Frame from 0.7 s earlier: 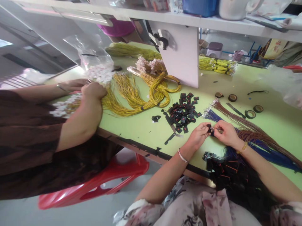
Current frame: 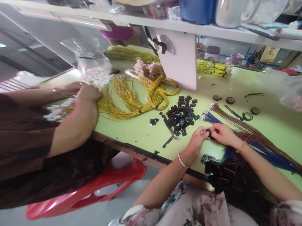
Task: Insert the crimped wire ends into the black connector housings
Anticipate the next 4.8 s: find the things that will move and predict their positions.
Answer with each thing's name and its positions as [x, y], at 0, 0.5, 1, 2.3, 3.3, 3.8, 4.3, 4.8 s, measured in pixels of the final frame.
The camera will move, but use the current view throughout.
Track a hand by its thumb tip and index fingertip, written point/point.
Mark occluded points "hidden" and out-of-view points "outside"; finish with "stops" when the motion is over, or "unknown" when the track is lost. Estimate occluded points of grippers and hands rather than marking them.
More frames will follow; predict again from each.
black connector housing: [209, 133] [208, 132] [205, 131] [209, 136] [233, 172] stops
black connector housing: hidden hidden hidden hidden [180, 125] [199, 125] [204, 129] [207, 131]
brown crimped wire: hidden [220, 111] [213, 118] [217, 134] hidden hidden hidden hidden
left hand: [210, 132]/[209, 129] [211, 132]/[209, 129] [209, 131]/[207, 128] [214, 139]/[214, 133] [184, 135]/[185, 136] [199, 122]/[200, 121] [204, 128]/[204, 125] [207, 130]/[207, 127]
right hand: [213, 130]/[214, 133] [221, 111]/[221, 113] [210, 119]/[211, 120] [215, 129]/[216, 133] [214, 134]/[214, 135] [215, 133]/[215, 135] [212, 132]/[213, 135] [212, 134]/[214, 137]

